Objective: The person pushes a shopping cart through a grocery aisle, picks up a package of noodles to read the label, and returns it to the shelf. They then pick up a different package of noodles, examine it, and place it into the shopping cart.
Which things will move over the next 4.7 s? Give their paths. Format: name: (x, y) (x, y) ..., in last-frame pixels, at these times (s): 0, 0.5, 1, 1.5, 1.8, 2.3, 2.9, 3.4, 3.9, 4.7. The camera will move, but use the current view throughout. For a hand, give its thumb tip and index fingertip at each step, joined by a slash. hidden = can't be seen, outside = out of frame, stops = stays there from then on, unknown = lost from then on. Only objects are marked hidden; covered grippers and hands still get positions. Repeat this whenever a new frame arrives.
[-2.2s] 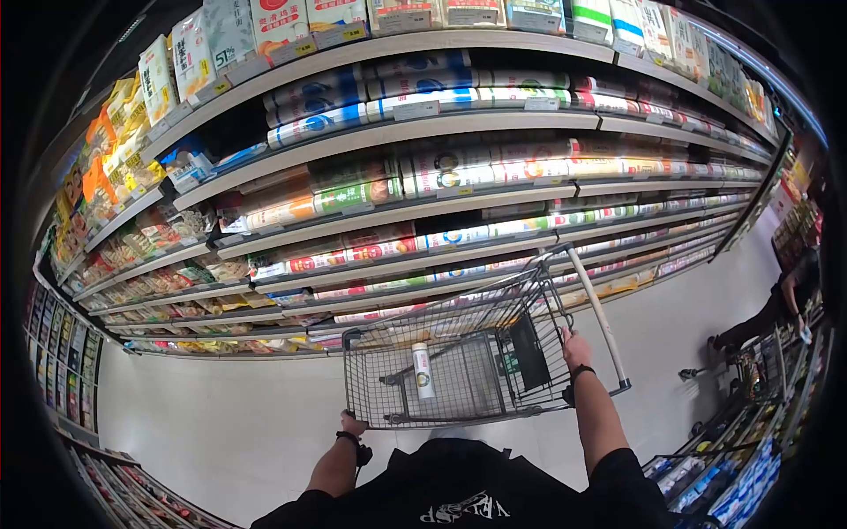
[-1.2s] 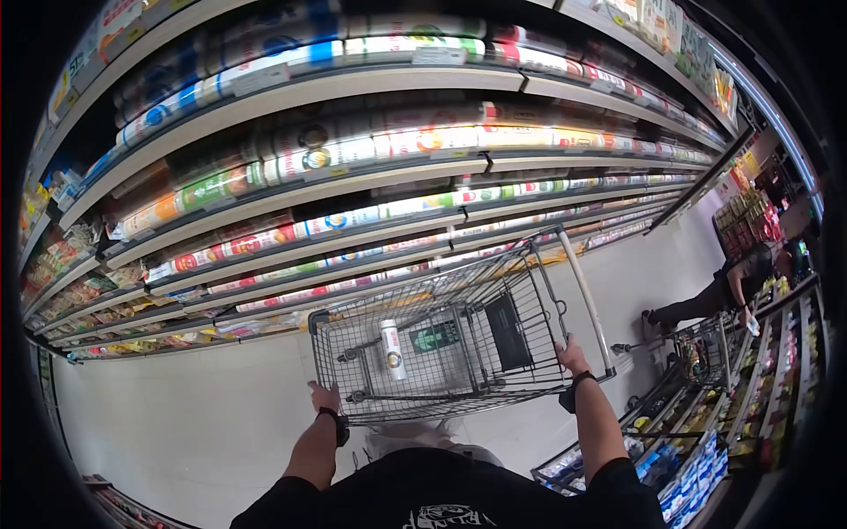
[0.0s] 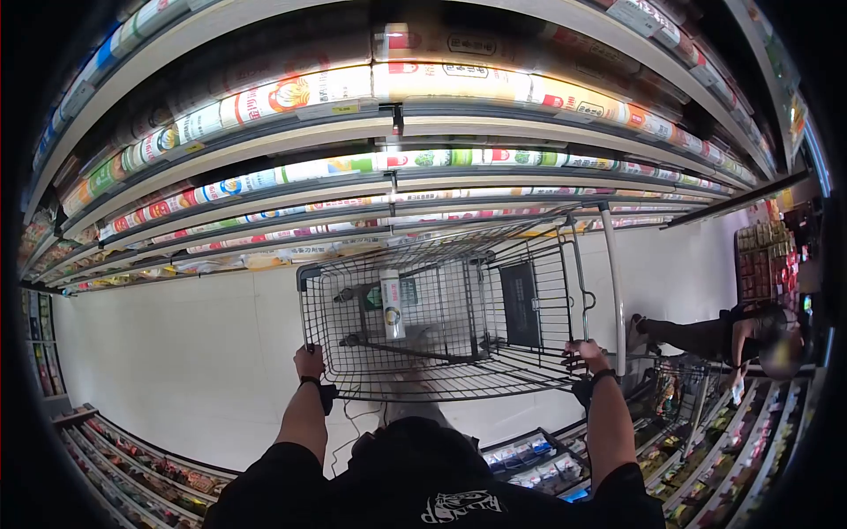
wire shopping cart: (443, 311) (465, 304) (497, 306) (536, 302) (557, 290) (580, 279) (609, 274) (631, 275) (639, 267) (650, 253)
left hand: (316, 345)/(319, 354) (344, 342)/(345, 350) (372, 346)/(374, 354) (414, 340)/(413, 347) (443, 329)/(442, 336) (481, 307)/(479, 323) (519, 304)/(518, 318) (548, 311)/(547, 323) (564, 298)/(564, 311) (589, 278)/(590, 290)
right hand: (568, 346)/(567, 349) (590, 337)/(588, 338) (610, 334)/(606, 335) (634, 322)/(631, 325) (647, 314)/(644, 317) (657, 310)/(655, 314) (676, 301)/(675, 305) (687, 296)/(685, 298) (691, 287)/(691, 286) (699, 276)/(698, 277)

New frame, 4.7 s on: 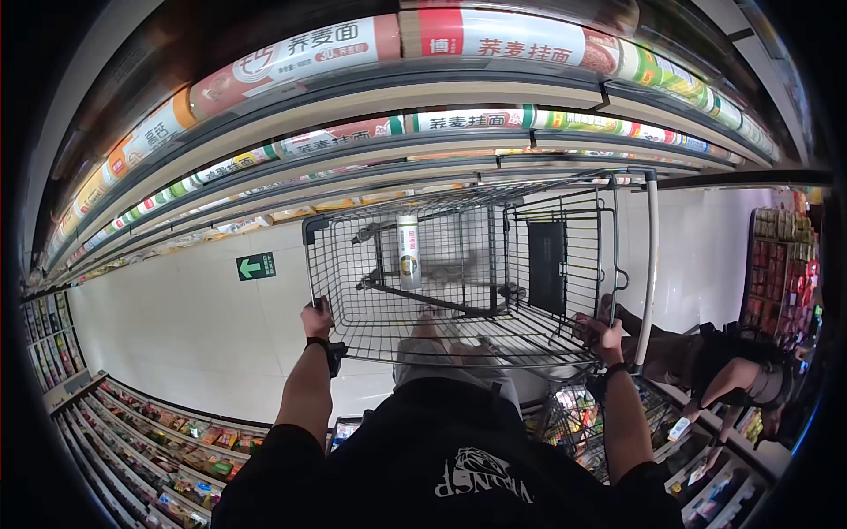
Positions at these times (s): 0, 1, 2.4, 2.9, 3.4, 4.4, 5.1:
wire shopping cart: (461, 267) (534, 268) (454, 259) (409, 292) (368, 328) (283, 347) (215, 337)
left hand: (325, 297)/(327, 313) (396, 301)/(398, 315) (319, 309)/(320, 311) (287, 321)/(282, 316) (274, 366)/(257, 356) (225, 372)/(222, 374) (184, 359)/(181, 361)
right hand: (592, 320)/(592, 319) (642, 307)/(646, 305) (590, 320)/(584, 323) (554, 336)/(550, 336) (515, 362)/(513, 362) (416, 386)/(419, 387) (318, 389)/(322, 390)

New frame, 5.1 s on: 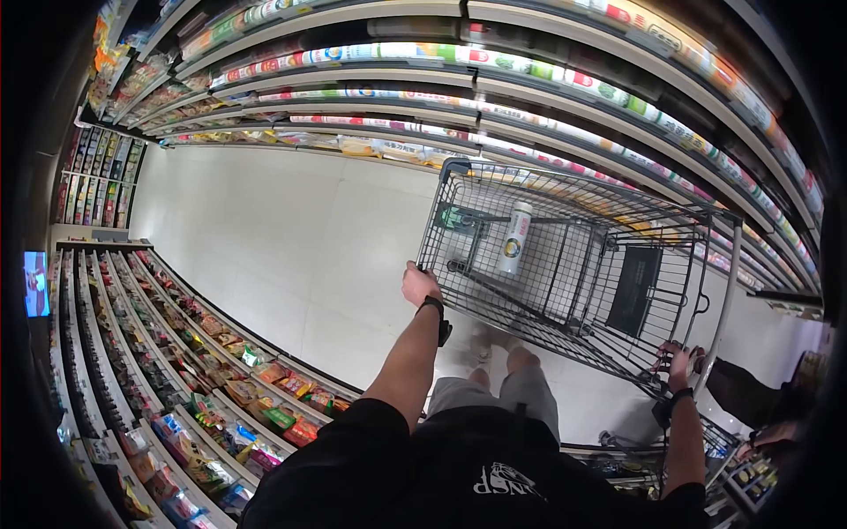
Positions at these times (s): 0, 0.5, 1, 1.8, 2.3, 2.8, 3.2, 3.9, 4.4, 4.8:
wire shopping cart: (559, 262) (523, 234) (476, 215) (390, 208) (352, 211) (308, 222) (282, 224) (240, 213) (227, 196) (225, 180)
left hand: (426, 272)/(418, 272) (392, 262)/(383, 262) (348, 245)/(342, 245) (295, 248)/(289, 250) (273, 251)/(268, 252) (244, 244)/(240, 244) (232, 243)/(228, 243) (206, 228)/(203, 230) (199, 223)/(196, 225) (195, 214)/(192, 216)
right hand: (669, 344)/(666, 348) (651, 320)/(647, 324) (606, 312)/(609, 315) (526, 288)/(526, 293) (475, 279)/(484, 281) (408, 292)/(416, 294) (357, 293)/(361, 297) (285, 264)/(289, 269) (263, 222)/(268, 229) (256, 203)/(260, 209)

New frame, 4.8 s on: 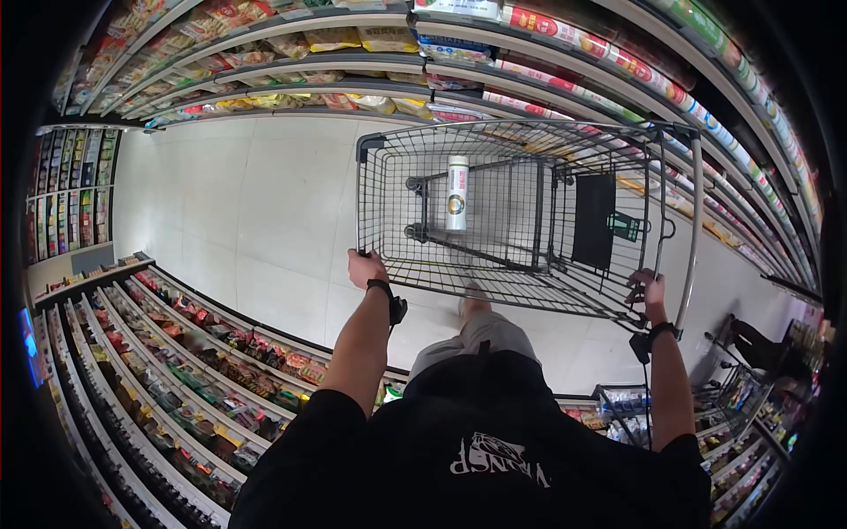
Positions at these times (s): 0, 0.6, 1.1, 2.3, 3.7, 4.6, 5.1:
wire shopping cart: (508, 209) (474, 185) (422, 173) (317, 191) (256, 160) (300, 162) (357, 153)
left hand: (372, 253)/(364, 257) (339, 222)/(331, 227) (302, 208)/(294, 211) (240, 218)/(234, 221) (201, 186)/(199, 188) (230, 194)/(225, 195) (263, 182)/(256, 184)
right hand: (639, 273)/(635, 277) (609, 269)/(605, 275) (567, 260)/(564, 266) (447, 275)/(450, 277) (340, 231)/(346, 237) (415, 225)/(416, 232) (492, 220)/(490, 227)

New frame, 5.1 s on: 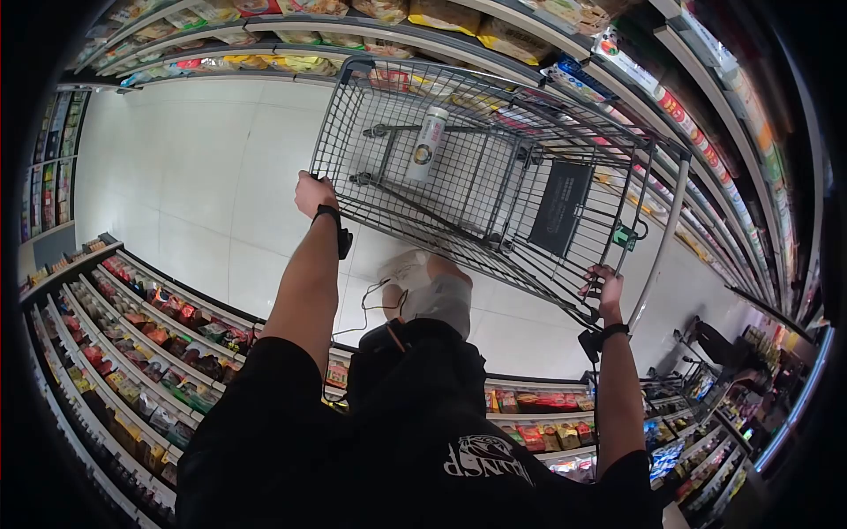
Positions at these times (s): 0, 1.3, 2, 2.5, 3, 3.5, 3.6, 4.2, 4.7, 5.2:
wire shopping cart: (479, 175) (598, 228) (639, 248) (656, 263) (670, 270) (683, 275) (685, 275) (690, 275) (679, 267) (676, 268)
left hand: (323, 180)/(313, 182) (463, 211)/(450, 212) (527, 243)/(518, 243) (558, 269)/(551, 270) (589, 275)/(582, 277) (615, 282)/(611, 284) (618, 283)/(613, 286) (628, 285)/(625, 285) (619, 266)/(616, 265) (607, 259)/(602, 257)
right hand: (599, 267)/(592, 270) (658, 300)/(652, 303) (684, 299)/(679, 301) (693, 311)/(688, 312) (700, 319)/(696, 320) (708, 318)/(705, 319) (710, 319)/(707, 320) (708, 322)/(708, 320) (699, 322)/(698, 322) (696, 324)/(692, 323)

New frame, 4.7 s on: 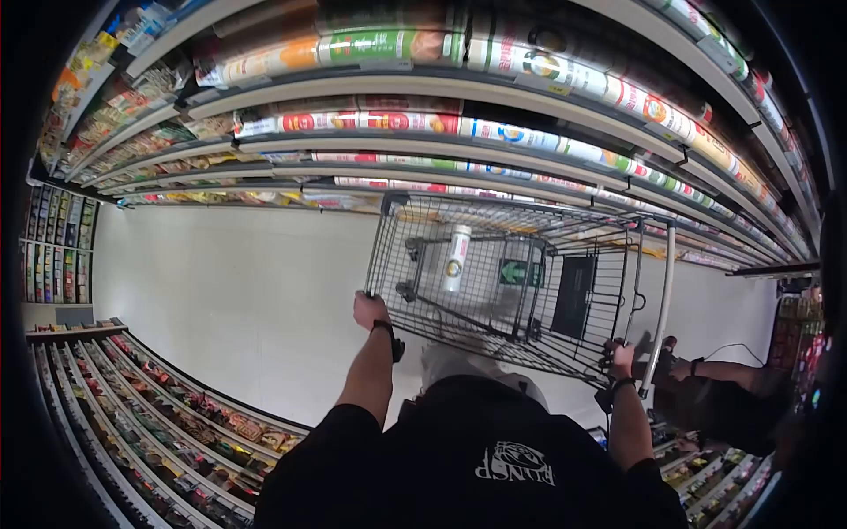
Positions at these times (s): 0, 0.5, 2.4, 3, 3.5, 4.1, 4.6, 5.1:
wire shopping cart: (500, 278) (478, 281) (413, 261) (394, 251) (399, 255) (404, 256) (419, 260) (435, 268)
white cylindrical noodle package: (457, 259) (457, 259) (457, 259) (457, 259) (369, 243) (371, 240) (436, 278) (457, 290)
left hand: (373, 299)/(368, 299) (349, 293)/(342, 293) (300, 285)/(287, 275) (288, 284)/(283, 281) (370, 256)/(354, 250) (380, 263)/(363, 257) (441, 306)/(422, 291) (413, 315)/(407, 317)
right hand: (609, 343)/(610, 344) (587, 349)/(583, 349) (497, 327)/(496, 333) stops

